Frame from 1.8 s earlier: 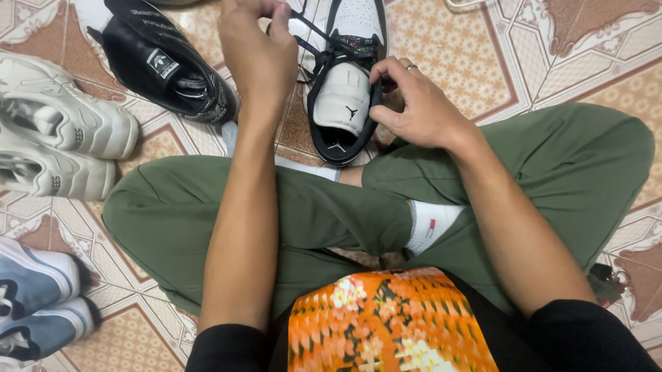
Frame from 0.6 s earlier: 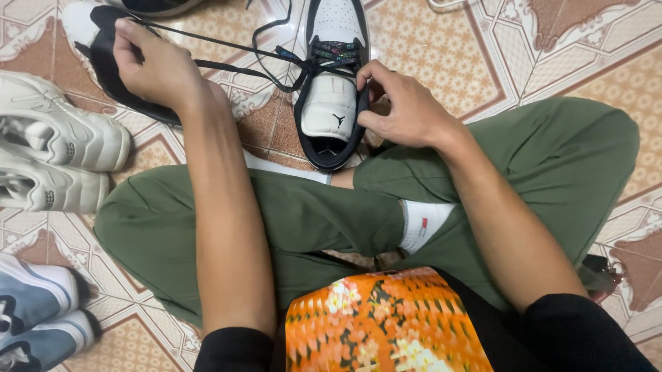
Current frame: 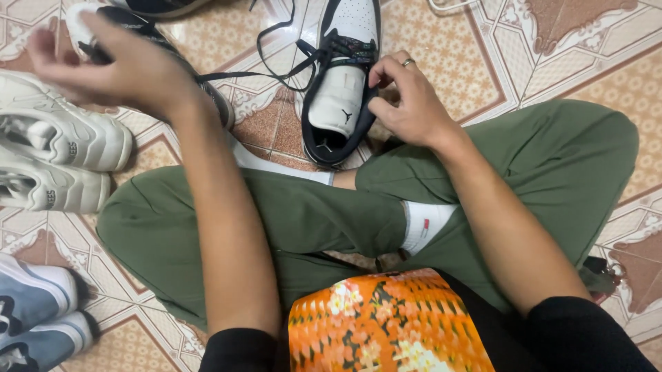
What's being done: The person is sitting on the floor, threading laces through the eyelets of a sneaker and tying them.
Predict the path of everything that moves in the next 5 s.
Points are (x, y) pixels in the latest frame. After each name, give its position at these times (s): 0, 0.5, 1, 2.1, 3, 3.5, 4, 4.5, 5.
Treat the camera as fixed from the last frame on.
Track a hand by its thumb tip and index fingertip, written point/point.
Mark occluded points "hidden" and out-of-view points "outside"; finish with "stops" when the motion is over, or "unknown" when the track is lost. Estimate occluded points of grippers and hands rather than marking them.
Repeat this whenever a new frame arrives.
black and white Jordan sneaker: (341, 81) (339, 81) (353, 77) (371, 76) (345, 66) (367, 73) (365, 74) (352, 65) (354, 65)
black shoelace: (302, 57) (338, 47) (351, 42) (369, 50) (345, 59) (367, 51) (368, 52) (387, 40) (369, 35)
left hand: (79, 20)/(42, 31) (329, 70)/(326, 55) (342, 60)/(347, 60) (355, 63)/(350, 52) (316, 39)/(310, 34) (349, 61)/(345, 55) (346, 60)/(339, 60) (320, 48)/(312, 51) (331, 58)/(325, 60)
right hand: (376, 101)/(373, 89) (371, 103)/(363, 53) (372, 103)/(367, 52) (381, 72)/(388, 71) (377, 99)/(377, 99) (373, 75)/(379, 63) (391, 66)/(391, 65) (476, 28)/(474, 34) (392, 51)/(398, 24)

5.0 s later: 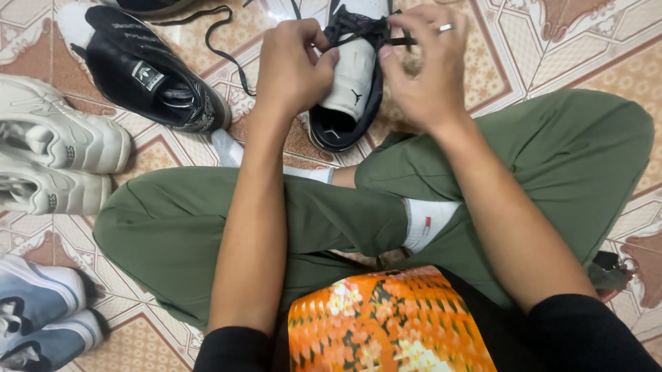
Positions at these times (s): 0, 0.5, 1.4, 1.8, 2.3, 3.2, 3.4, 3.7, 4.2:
black and white Jordan sneaker: (352, 62) (370, 79) (357, 61) (347, 54) (349, 58) (376, 80) (355, 54) (349, 62) (348, 62)
black shoelace: (367, 31) (374, 46) (395, 35) (399, 24) (385, 32) (378, 53) (390, 60) (391, 54) (363, 40)
left hand: (328, 56)/(322, 58) (359, 71)/(353, 69) (325, 43)/(318, 46) (310, 32)/(303, 39) (323, 39)/(317, 43) (354, 51)/(350, 52) (317, 34)/(312, 39) (316, 42)/(311, 41) (353, 58)/(351, 35)
right hand: (391, 47)/(396, 19) (381, 64)/(385, 49) (509, 30)/(505, 28) (582, 16)/(588, 7) (438, 34)/outside (395, 81)/(394, 83) (396, 117)/(392, 117) (424, 146)/(410, 136) (363, 89)/(373, 53)

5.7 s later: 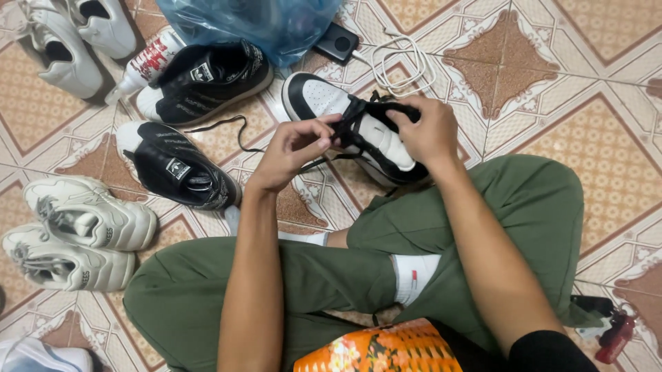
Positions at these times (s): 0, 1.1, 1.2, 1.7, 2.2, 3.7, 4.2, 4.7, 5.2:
black and white Jordan sneaker: (362, 129) (360, 142) (356, 146) (355, 153) (358, 155) (347, 154) (344, 153) (348, 152) (385, 108)
black shoelace: (343, 129) (346, 145) (343, 145) (339, 130) (342, 135) (338, 131) (335, 131) (332, 140) (320, 122)
left hand: (336, 139)/(331, 148) (327, 179)/(323, 196) (341, 164)/(335, 196) (350, 146)/(335, 157) (337, 145)/(340, 149) (338, 134)/(333, 127) (331, 140)/(328, 141) (325, 160)/(326, 163) (276, 187)/(273, 181)
right hand: (393, 118)/(393, 110) (392, 123)/(390, 114) (382, 129)/(378, 121) (371, 140)/(368, 132) (376, 129)/(375, 123) (362, 140)/(359, 132) (362, 137)/(359, 131) (372, 126)/(371, 121) (415, 112)/(419, 104)

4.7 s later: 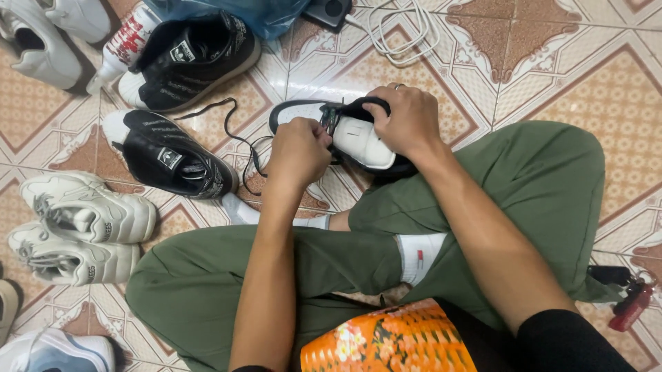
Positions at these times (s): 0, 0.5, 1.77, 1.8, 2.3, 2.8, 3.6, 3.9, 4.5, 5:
black and white Jordan sneaker: (346, 134) (383, 86) (335, 123) (331, 123) (336, 133) (322, 125) (335, 124) (317, 120) (312, 128) (309, 126)
black shoelace: (329, 122) (315, 103) (309, 106) (308, 106) (317, 109) (316, 115) (323, 104) (341, 117) (359, 125) (322, 113)
left hand: (322, 143)/(324, 146) (273, 173)/(270, 166) (305, 130)/(288, 110) (300, 130)/(283, 109) (316, 134)/(304, 108) (294, 127)/(273, 103) (311, 126)/(299, 94) (285, 122)/(264, 95) (275, 121)/(277, 114) (290, 115)/(286, 111)
right hand: (371, 106)/(369, 101) (414, 88)/(418, 80) (346, 114)/(344, 114) (350, 115)/(346, 116) (328, 122)/(337, 116) (364, 152)/(370, 152) (341, 109)/(343, 111) (421, 146)/(421, 148) (530, 156)/(542, 160) (333, 132)/(343, 124)

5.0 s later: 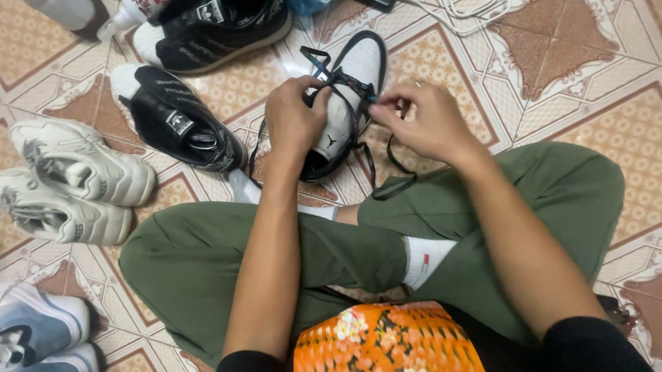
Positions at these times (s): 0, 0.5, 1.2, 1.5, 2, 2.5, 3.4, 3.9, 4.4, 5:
black and white Jordan sneaker: (343, 106) (358, 111) (357, 110) (354, 113) (351, 122) (353, 123) (373, 124) (399, 103) (385, 117) (384, 119)
black shoelace: (362, 95) (356, 83) (388, 102) (363, 92) (353, 97) (364, 101) (364, 91) (387, 93) (367, 97) (366, 96)
left hand: (326, 92)/(322, 87) (342, 94)/(338, 91) (340, 97)/(333, 87) (336, 101)/(334, 80) (350, 104)/(344, 97) (349, 103)/(338, 100) (360, 104)/(357, 111) (381, 128)/(374, 140) (378, 108)/(361, 108) (371, 102)/(361, 101)
right hand: (373, 118)/(383, 110) (371, 106)/(372, 109) (432, 82)/(426, 71) (379, 100)/(377, 87) (363, 139)/(364, 108) (376, 135)/(385, 134) (382, 103)/(383, 92) (419, 76)/(424, 67) (392, 97)/(394, 88) (390, 99)/(392, 90)

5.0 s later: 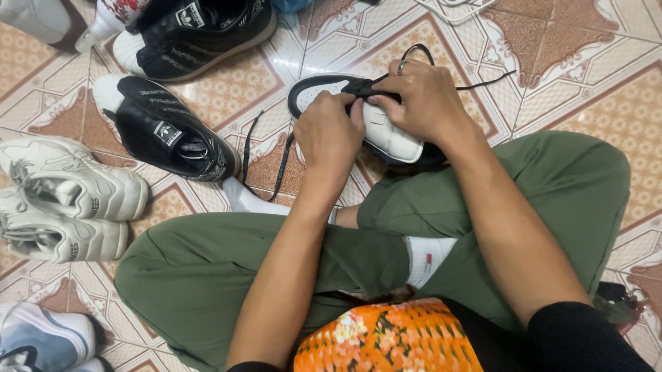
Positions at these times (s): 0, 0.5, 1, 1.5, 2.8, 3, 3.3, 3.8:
black and white Jordan sneaker: (372, 119) (397, 93) (388, 106) (379, 121) (419, 62) (418, 74) (388, 119) (391, 132)
black shoelace: (354, 95) (370, 87) (364, 96) (359, 91) (344, 68) (347, 68) (319, 109) (349, 116)
left hand: (358, 103)/(348, 102) (379, 151)/(378, 156) (372, 114)/(354, 134) (363, 106)/(353, 106) (116, 172)/(120, 154) (117, 130)/(122, 127) (127, 137)/(100, 150) (377, 150)/(360, 146)
right hand: (377, 98)/(379, 89) (419, 71)/(422, 59) (396, 85)/(399, 75) (382, 98)/(385, 89) (457, 48)/(457, 34) (451, 57)/(453, 42) (420, 103)/(417, 76) (394, 103)/(396, 96)

